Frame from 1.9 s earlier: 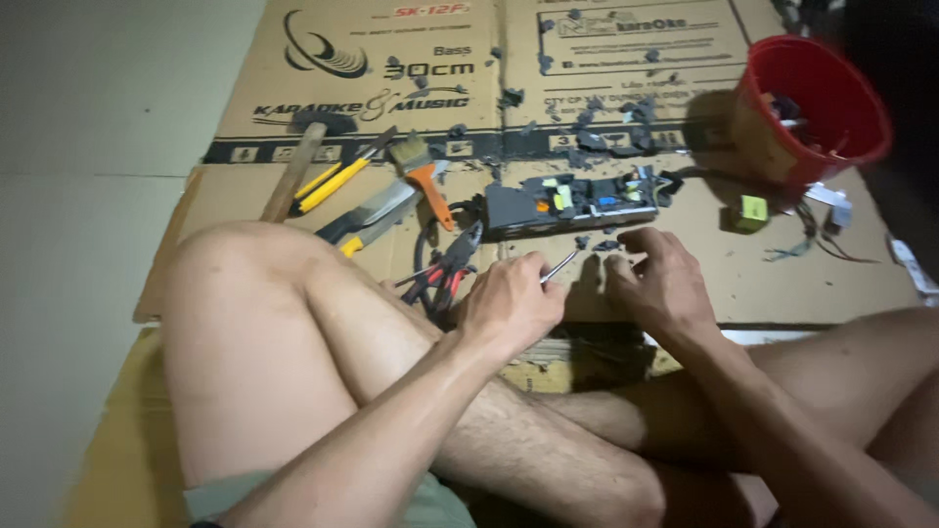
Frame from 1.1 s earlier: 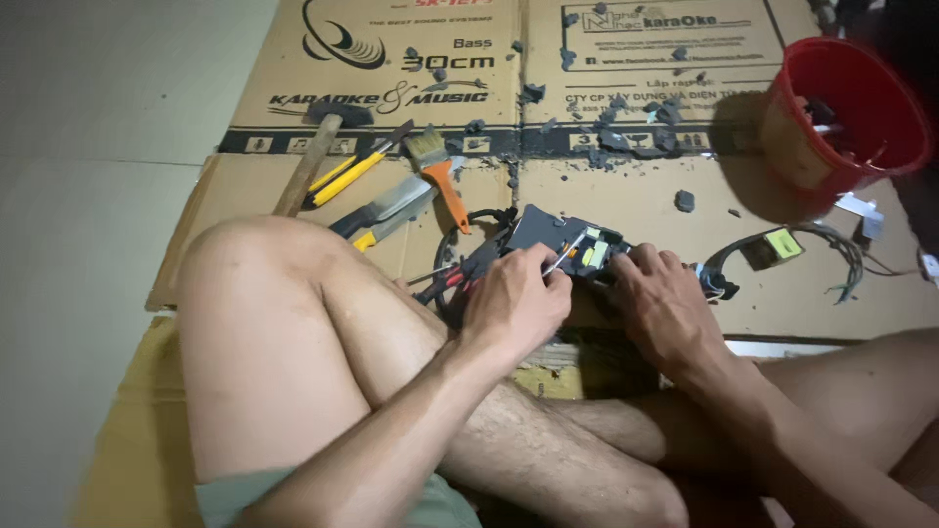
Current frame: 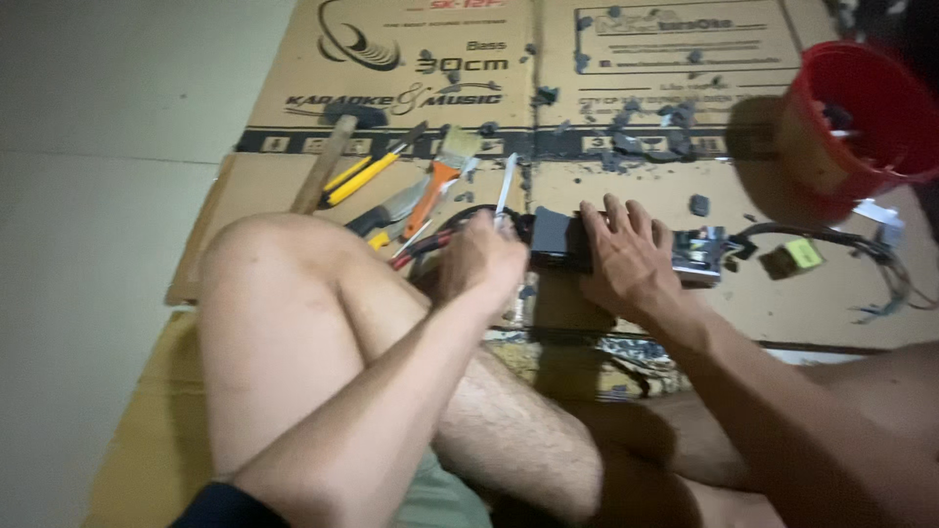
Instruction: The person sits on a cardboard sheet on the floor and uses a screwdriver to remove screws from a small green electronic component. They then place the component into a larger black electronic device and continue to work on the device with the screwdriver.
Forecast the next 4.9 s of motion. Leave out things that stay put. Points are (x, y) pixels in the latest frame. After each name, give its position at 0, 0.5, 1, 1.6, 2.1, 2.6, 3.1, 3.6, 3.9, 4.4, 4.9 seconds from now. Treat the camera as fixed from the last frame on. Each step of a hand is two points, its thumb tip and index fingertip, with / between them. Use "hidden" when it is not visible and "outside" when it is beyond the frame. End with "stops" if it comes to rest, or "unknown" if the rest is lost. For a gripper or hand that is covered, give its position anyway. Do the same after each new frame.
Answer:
metal screwdriver: (503, 198) (533, 233) (561, 257) hidden hidden hidden hidden hidden hidden hidden (584, 279)
black electronic device with exposed circuit board: (622, 246) (646, 267) (628, 267) (614, 264) (615, 278) (602, 275) (610, 275) (613, 276) (573, 266) (595, 265) (589, 264)
left hand: (508, 230)/(501, 239) (552, 257)/(533, 262) (561, 276)/(549, 274) (590, 294)/(581, 292) (608, 277)/(596, 271) (622, 324)/(619, 294) (603, 314)/(595, 300) (591, 291)/(592, 296) (609, 287)/(608, 278) (595, 279)/(600, 274) (586, 296)/(583, 291)
right hand: (604, 264)/(577, 204) (640, 289)/(581, 268) (620, 313)/(654, 244) (702, 290)/(679, 224) (629, 306)/(676, 265) (643, 308)/(678, 267) (630, 308)/(681, 268) (629, 311)/(681, 270) (622, 316)/(653, 273) (632, 276)/(632, 240) (620, 251)/(623, 250)

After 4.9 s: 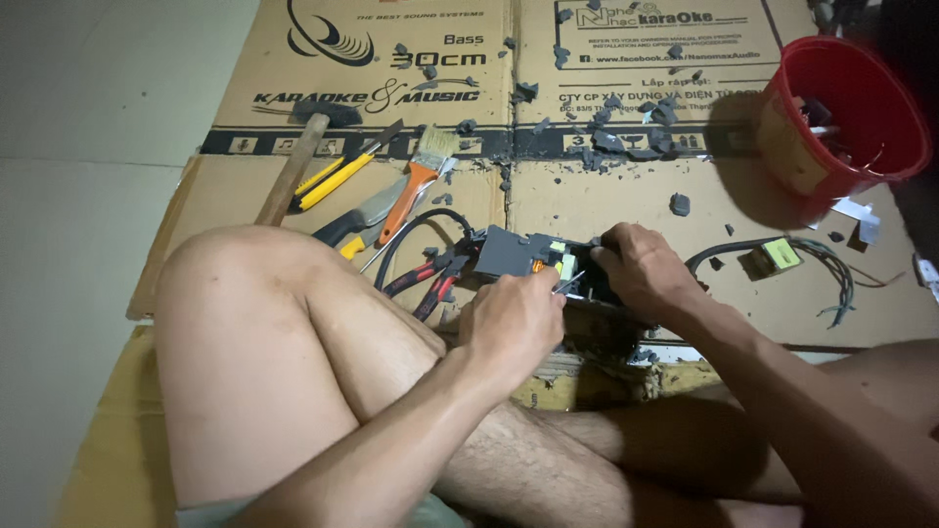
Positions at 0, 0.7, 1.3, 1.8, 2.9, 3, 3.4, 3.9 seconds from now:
metal screwdriver: (563, 285) (567, 286) hidden hidden (606, 282) (614, 278) (621, 275) (631, 277)
black electronic device with exposed circuit board: (569, 268) (576, 280) (593, 283) (573, 275) (587, 287) stops
dark gray chunk of potting compound: (605, 243) (642, 213) (645, 194) stops
left hand: (566, 303)/(563, 297) (560, 303)/(558, 296) (591, 285)/(591, 289) (611, 282)/(613, 290) (605, 274)/(595, 280) (608, 267)/(587, 272) (626, 258)/(610, 266) (625, 260)/(608, 269)
right hand: (600, 253)/(604, 251) (624, 220)/(634, 238) (630, 317)/(677, 269) (628, 319)/(668, 275) stops

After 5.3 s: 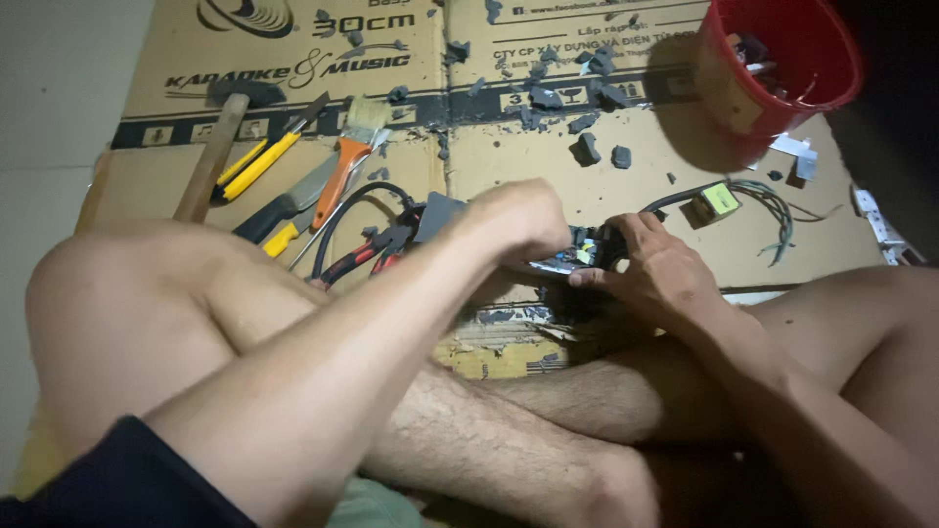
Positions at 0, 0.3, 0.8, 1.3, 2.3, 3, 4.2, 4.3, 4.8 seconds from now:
metal screwdriver: (565, 255) (562, 244) (556, 245) (560, 251) hidden hidden hidden hidden (504, 252)
black electronic device with exposed circuit board: (528, 249) (533, 250) (527, 251) (513, 236) (513, 236) (514, 241) (520, 236) (516, 240) (515, 243)
left hand: (551, 242)/(540, 248) (540, 228)/(536, 247) (534, 237)/(531, 245) (563, 274)/(567, 282) (567, 267)/(579, 270) (585, 300)/(563, 274) (549, 285)/(553, 286) (528, 279)/(552, 264) (494, 278)/(503, 278)
right hand: (567, 273)/(610, 227) (566, 274)/(612, 227) (569, 279)/(608, 229) (573, 274)/(607, 228) (587, 282)/(610, 226) (601, 278)/(610, 225) (585, 264)/(614, 225) (582, 251)/(614, 222) (571, 239)/(606, 233)

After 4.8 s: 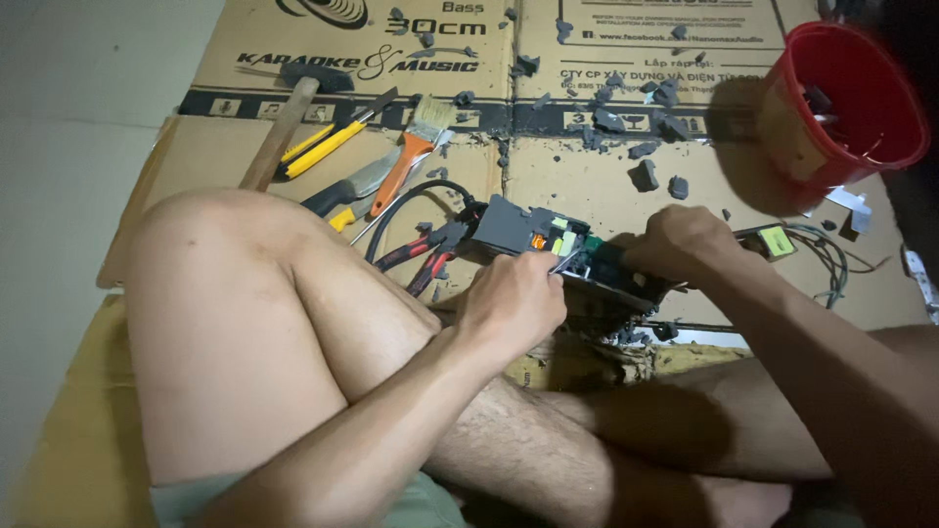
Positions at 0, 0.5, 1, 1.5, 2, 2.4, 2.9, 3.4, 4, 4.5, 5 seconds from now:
metal screwdriver: (565, 263) (564, 261) (569, 263) (565, 260) hidden hidden hidden hidden (587, 273) (577, 271) (567, 269)
left hand: (553, 286)/(558, 288) (555, 280)/(552, 271) (560, 281)/(554, 269) (562, 284)/(554, 271) (540, 255)/(546, 290) (571, 243)/(567, 256) (564, 300)/(561, 299) (567, 260)/(554, 255) (574, 306)/(581, 313) (570, 270)/(561, 277) (558, 297)/(556, 292)
right hand: (622, 260)/(655, 259) (619, 246)/(647, 253) (628, 273)/(614, 249) (618, 266)/(617, 253) (627, 248)/(648, 230) (609, 307)/(640, 262) (609, 302)/(636, 256) (613, 298)/(635, 257) (610, 296)/(638, 257) (607, 301)/(637, 257) (605, 273)/(637, 247)

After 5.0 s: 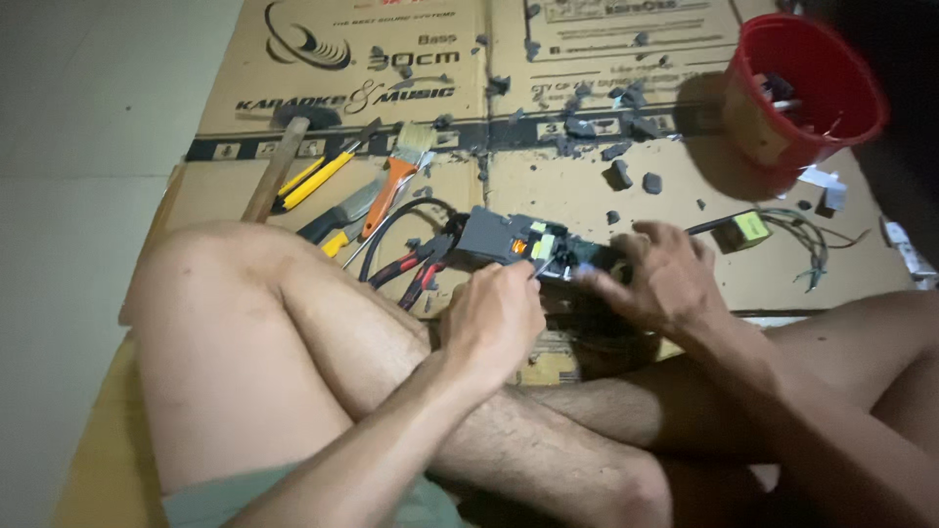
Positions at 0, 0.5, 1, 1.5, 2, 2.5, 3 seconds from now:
left hand: (533, 295)/(535, 292) (535, 308)/(532, 310) (548, 250)/(535, 256) (546, 303)/(552, 290) (575, 255)/(559, 250) (586, 275)/(583, 288) (565, 313)/(565, 320)
right hand: (582, 270)/(614, 243) (600, 207)/(607, 201) (591, 292)/(621, 251) (588, 295)/(617, 250) (588, 296)/(618, 253) (627, 288)/(621, 265) (604, 305)/(620, 263)

